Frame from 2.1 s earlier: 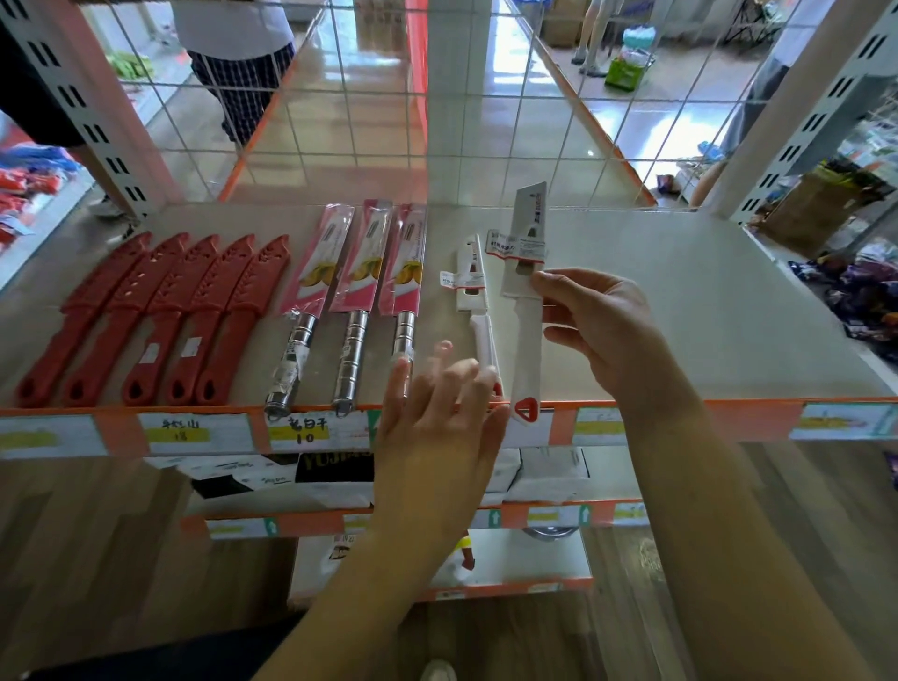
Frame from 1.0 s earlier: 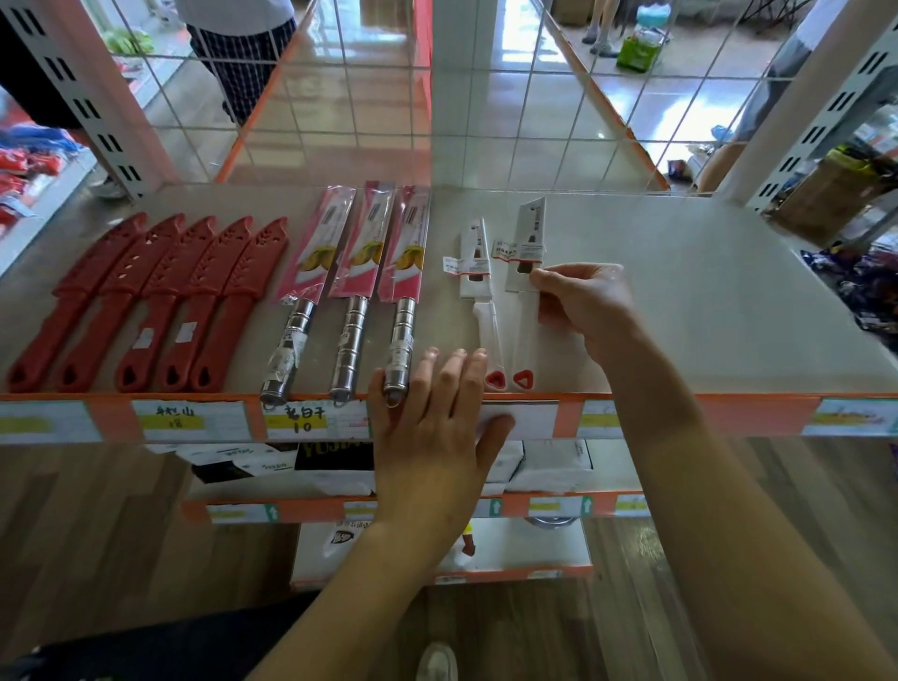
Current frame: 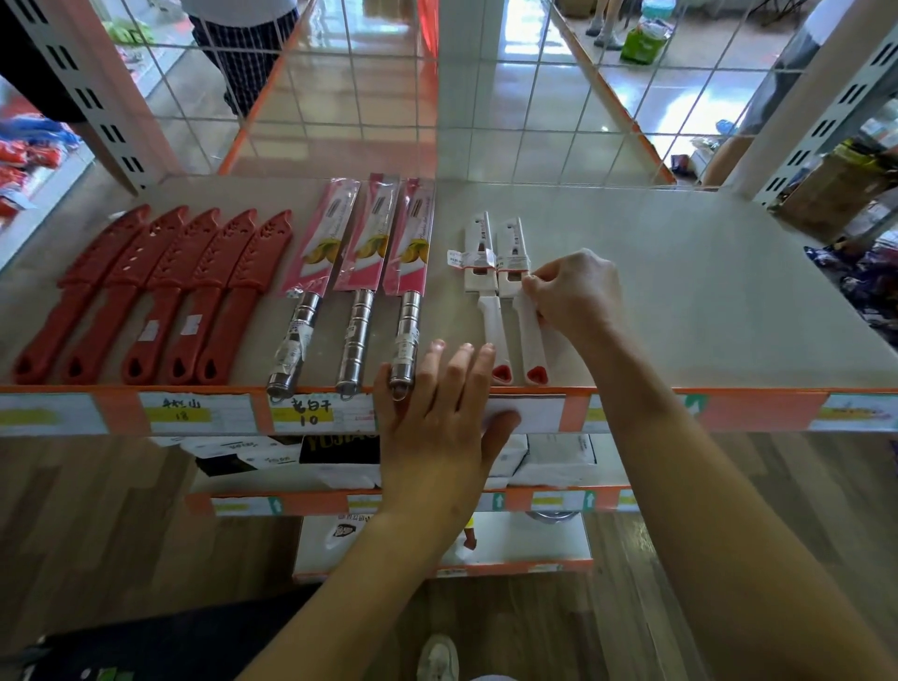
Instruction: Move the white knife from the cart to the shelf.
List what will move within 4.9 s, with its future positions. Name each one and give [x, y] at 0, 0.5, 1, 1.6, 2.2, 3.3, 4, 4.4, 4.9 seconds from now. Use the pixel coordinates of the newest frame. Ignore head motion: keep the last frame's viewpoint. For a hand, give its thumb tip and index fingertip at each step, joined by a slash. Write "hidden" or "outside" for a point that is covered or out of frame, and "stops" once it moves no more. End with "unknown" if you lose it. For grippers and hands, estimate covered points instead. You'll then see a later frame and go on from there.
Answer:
left hand: [504, 407]/[474, 359] [501, 424]/[481, 359] [458, 504]/[447, 427] outside/[33, 626] outside outside outside outside outside
right hand: [528, 270]/[524, 287] [517, 281]/[524, 265] [466, 319]/[472, 303] [144, 655]/[212, 569] outside outside outside outside outside

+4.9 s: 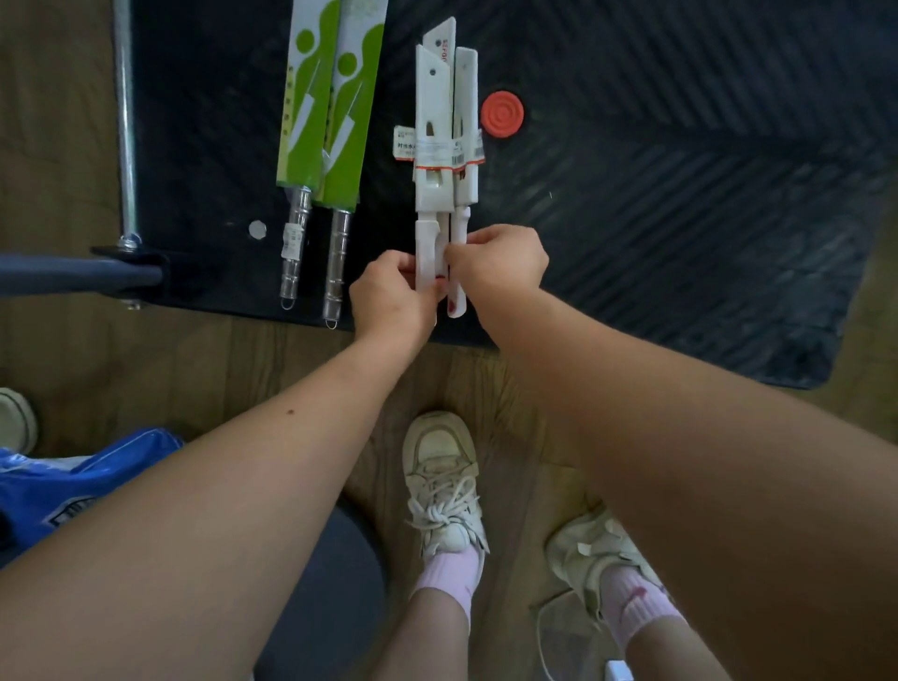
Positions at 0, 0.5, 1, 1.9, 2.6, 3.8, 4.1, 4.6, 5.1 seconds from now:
white sheathed knife: [434, 183] [465, 119] hidden hidden hidden hidden hidden hidden hidden
white sheathed knife: [464, 185] [618, 120] hidden hidden hidden hidden hidden hidden hidden
left hand: [447, 266]/[426, 260] [486, 228]/[461, 207] unknown
right hand: [450, 243]/[451, 240] [563, 214]/[564, 204] unknown

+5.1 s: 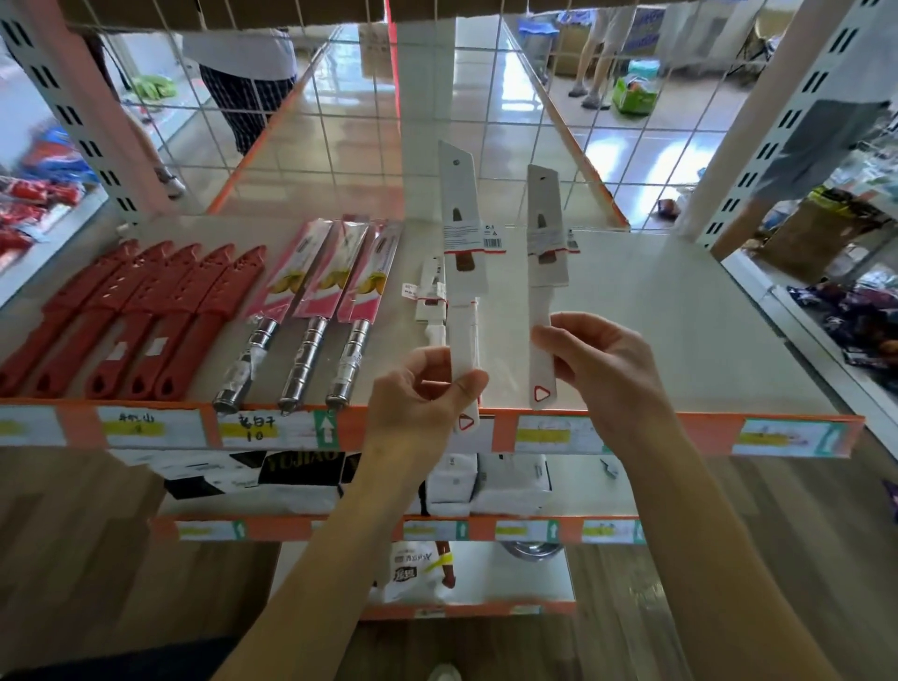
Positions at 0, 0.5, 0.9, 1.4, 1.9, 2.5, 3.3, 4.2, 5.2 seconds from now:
white sheathed knife: [464, 282] [508, 287] [476, 285] [458, 289] [486, 281] [569, 273] [597, 281] [520, 297] [494, 312]
white sheathed knife: [546, 282] [549, 298] [531, 317] [530, 317] [621, 308] [623, 315] [610, 296] stops
left hand: [488, 362]/[472, 346] [499, 357]/[483, 343] [489, 354]/[469, 342] [486, 359]/[469, 347] [507, 357]/[489, 342] [540, 353]/[525, 340] unknown
right hand: [533, 330]/[531, 325] [542, 339]/[541, 340] [531, 347]/[535, 353] [532, 345]/[536, 347] [617, 328]/[617, 332] [624, 332]/[627, 343] [558, 280]/[529, 282] [524, 284]/[521, 279] [498, 298]/[501, 300]

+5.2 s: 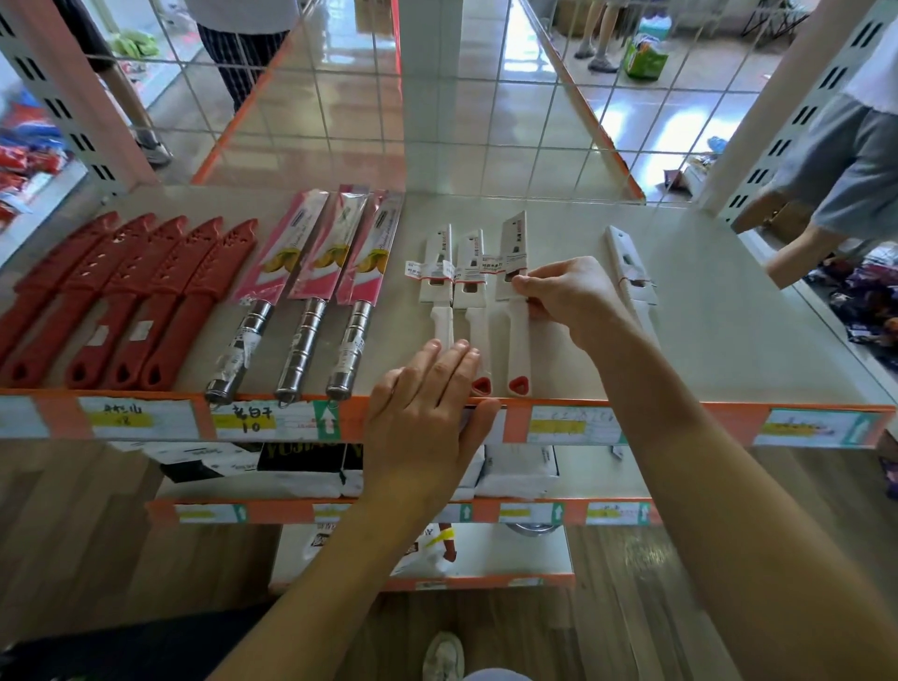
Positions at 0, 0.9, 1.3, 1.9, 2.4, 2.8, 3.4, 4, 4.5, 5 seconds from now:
white sheathed knife: [637, 292] [637, 292] [656, 310] [595, 301] [567, 344] [491, 367] [505, 358] [569, 299] [560, 298] [550, 305]
left hand: [492, 377]/[464, 357] [495, 382]/[466, 362] [495, 382]/[466, 363] [498, 389]/[469, 363] [436, 255]/[457, 264] [469, 256]/[482, 270] [502, 266]/[511, 283] [486, 370]/[478, 349] stops
right hand: [509, 278]/[511, 279] [594, 290]/[609, 289] [618, 316]/[650, 313] [572, 314]/[573, 315] [562, 359]/[513, 336] [517, 399]/[490, 379] [490, 374]/[508, 390] [562, 302]/[573, 325] [558, 302]/[573, 325] [552, 310]/[571, 330]

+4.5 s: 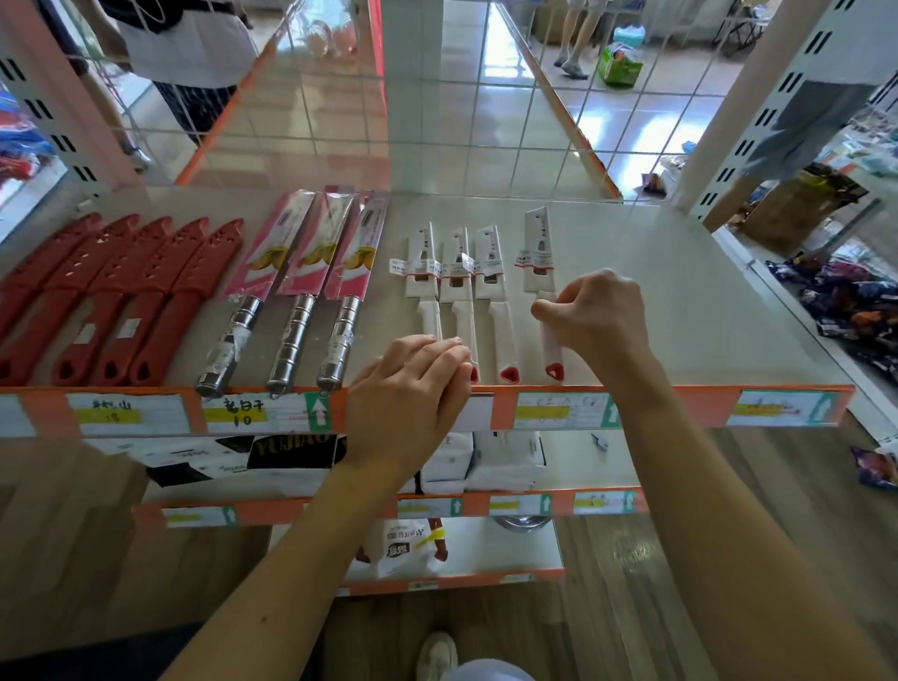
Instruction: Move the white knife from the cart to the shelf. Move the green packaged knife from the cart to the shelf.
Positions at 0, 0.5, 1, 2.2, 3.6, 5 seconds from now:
white sheathed knife: [542, 288] [532, 296] [528, 299] [505, 315] stops
left hand: [469, 358]/[463, 348] [468, 357]/[463, 347] [469, 357]/[464, 349] [298, 540]/[308, 468] outside outside
right hand: [540, 294]/[556, 317] [534, 303]/[553, 323] [537, 305]/[552, 331] [365, 509]/[400, 461] outside outside

